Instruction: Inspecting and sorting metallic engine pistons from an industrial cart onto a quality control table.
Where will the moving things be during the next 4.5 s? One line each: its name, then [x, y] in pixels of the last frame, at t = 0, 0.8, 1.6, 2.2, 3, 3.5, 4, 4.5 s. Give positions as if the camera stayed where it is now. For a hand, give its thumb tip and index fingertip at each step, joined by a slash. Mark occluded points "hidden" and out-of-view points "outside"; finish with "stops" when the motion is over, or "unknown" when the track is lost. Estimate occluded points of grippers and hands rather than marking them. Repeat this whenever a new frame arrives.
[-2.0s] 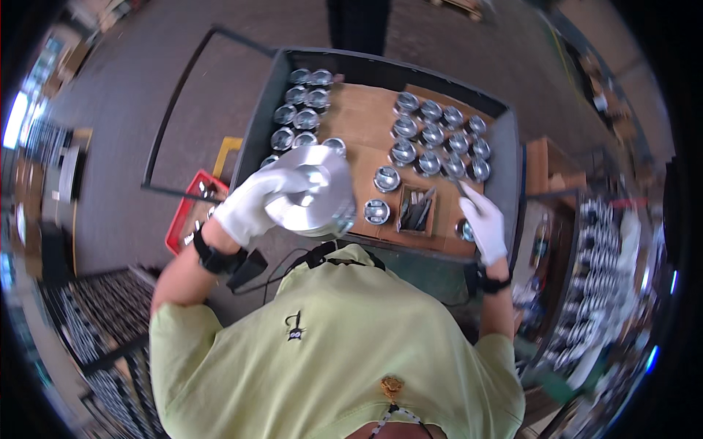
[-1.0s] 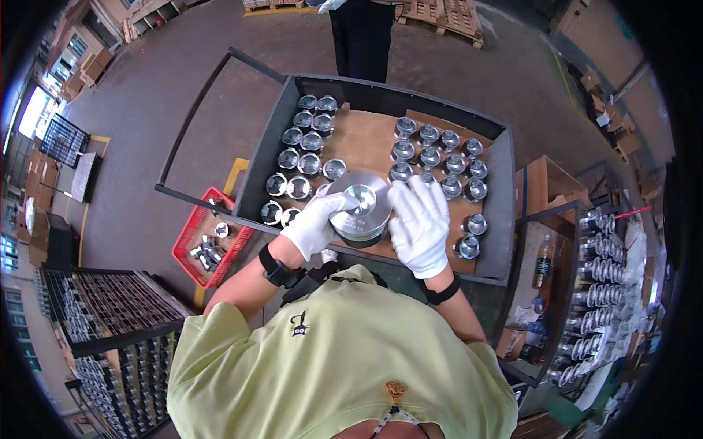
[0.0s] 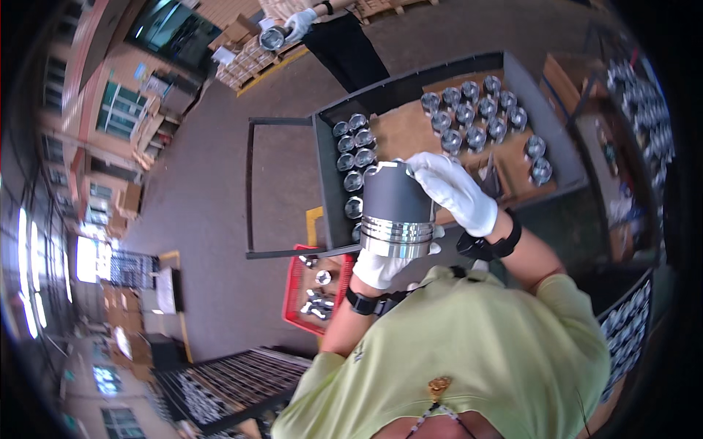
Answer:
metal piston with dark skirt: [397, 209] [392, 235] [409, 233] [390, 236] [336, 272] [412, 208] [436, 232] [386, 227]
left hand: [407, 230]/[424, 212] [401, 240]/[359, 198] [387, 229]/[419, 220] [373, 245]/[355, 215] [301, 243]/[338, 215] [379, 265]/[374, 213] [367, 291]/[371, 288] [334, 288]/[349, 284]
right hand: [416, 185]/[405, 173] [429, 198]/[422, 168] [422, 176]/[398, 180] [429, 207]/[408, 198] [368, 287]/[344, 218] [440, 141]/[403, 159] [450, 138]/[411, 150] [404, 143]/[371, 165]

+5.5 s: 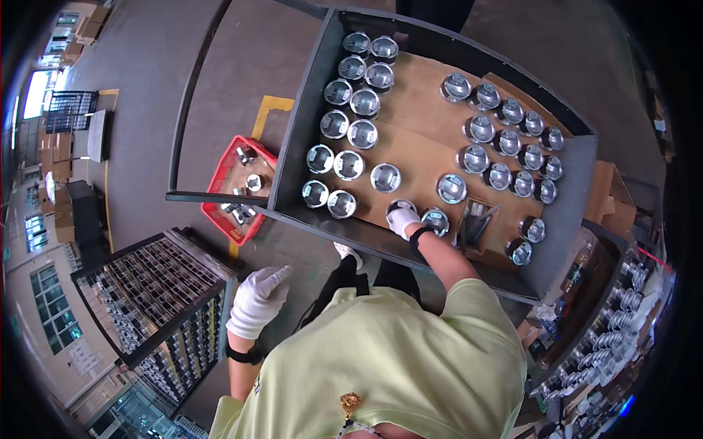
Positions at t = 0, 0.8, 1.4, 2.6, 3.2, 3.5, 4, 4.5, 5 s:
metal piston with dark skirt: [386, 178] [382, 177] [405, 197] [269, 417] [371, 415] [383, 421] [364, 420] [372, 401] [406, 343]
left hand: [283, 289]/[289, 271] [284, 291]/[286, 268] [302, 270]/[310, 246] [287, 342]/[334, 347] [369, 372]/[339, 351] [365, 397]/[340, 380] [314, 432]/[346, 352] [337, 419]/[365, 367] [352, 392]/[359, 358]
right hand: [394, 219]/[393, 218] [378, 185]/[379, 186] [427, 156]/[418, 166] [343, 412]/[341, 406] [385, 361]/[436, 366] [409, 363]/[438, 344] [373, 358]/[361, 326] [388, 342]/[390, 327] [411, 331]/[427, 318]

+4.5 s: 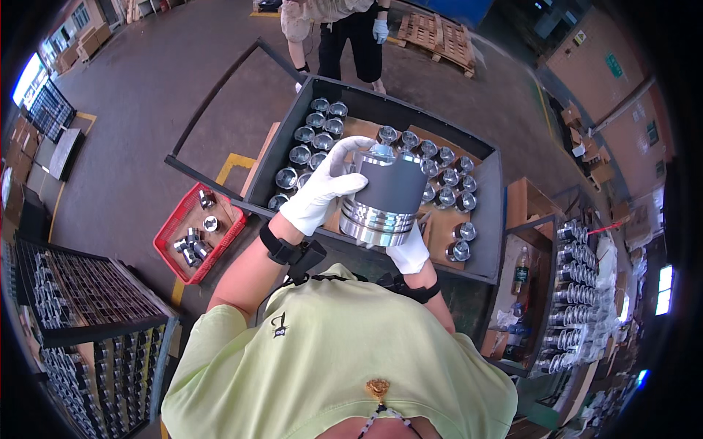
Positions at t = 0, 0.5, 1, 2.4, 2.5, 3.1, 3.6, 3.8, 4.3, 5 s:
metal piston with dark skirt: [383, 198] [389, 189] [367, 183] [349, 150] [348, 154] [361, 204] [364, 196] stops
metal piston with dark skirt: [304, 181] [304, 181] [304, 181] [304, 181] [304, 181] [304, 181] [307, 178] [311, 179] [262, 181] [100, 243]
left hand: [364, 181]/[372, 141] [367, 171]/[366, 136] [335, 203]/[330, 149] [351, 185]/[339, 154] [351, 186]/[338, 159] [284, 229]/[279, 223] [279, 235]/[273, 230] [275, 235]/[269, 229] [260, 245]/[255, 215] [186, 258]/[162, 202]
right hand: [373, 218]/[372, 196] [388, 205]/[396, 183] [377, 195]/[366, 178] [340, 176]/[345, 179] [342, 175]/[345, 181] [354, 217]/[356, 219] [304, 196]/[299, 198] [310, 200]/[309, 201] [287, 192]/[291, 191] [246, 197]/[230, 209]

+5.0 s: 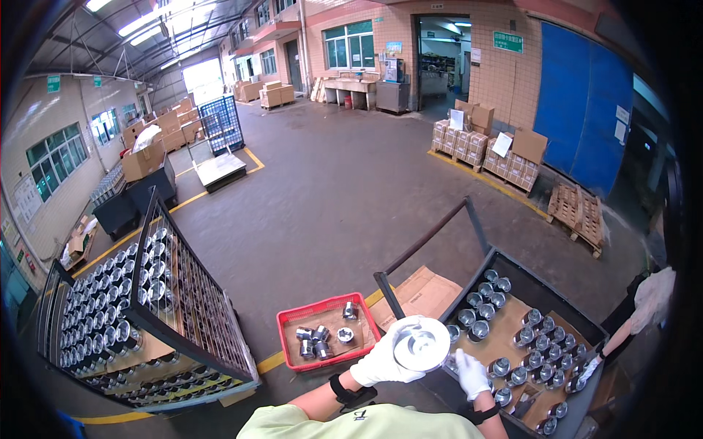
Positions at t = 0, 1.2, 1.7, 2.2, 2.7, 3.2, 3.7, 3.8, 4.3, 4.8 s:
metal piston with dark skirt: [420, 344] [505, 382] [506, 385] [499, 391] [515, 407] [510, 402] [492, 388] [503, 395] [501, 395] [449, 385]
left hand: [423, 376]/[421, 323] [485, 388]/[475, 388] [464, 387]/[479, 382] [462, 389]/[465, 370] [482, 408]/[495, 372] [481, 395]/[487, 394] [464, 375]/[470, 360] [466, 389]/[477, 364] [469, 375]/[482, 373] [431, 352]/[453, 364]
right hand: [466, 344]/[443, 347] [521, 363]/[509, 360] [516, 370]/[501, 358] [530, 384]/[507, 384] [529, 385]/[500, 388] [513, 385]/[501, 380] [528, 379]/[493, 383] [527, 377]/[490, 384] [506, 385]/[501, 368] [439, 406]/[467, 361]

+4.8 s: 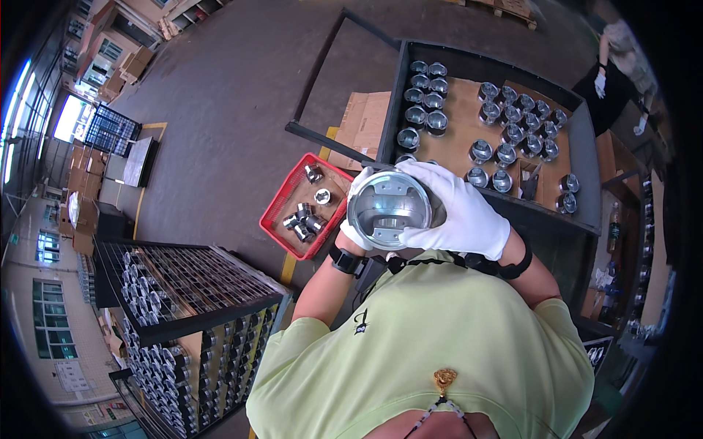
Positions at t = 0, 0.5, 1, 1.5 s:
metal piston with dark skirt: [390, 210] [404, 176] [447, 130] [479, 136]
left hand: [370, 174]/[405, 174] [374, 150]/[401, 151] [401, 134]/[414, 144] [384, 172]/[385, 180]
right hand: [410, 235]/[407, 166] [408, 193]/[412, 141] [450, 130]/[449, 131] [476, 143]/[473, 141]

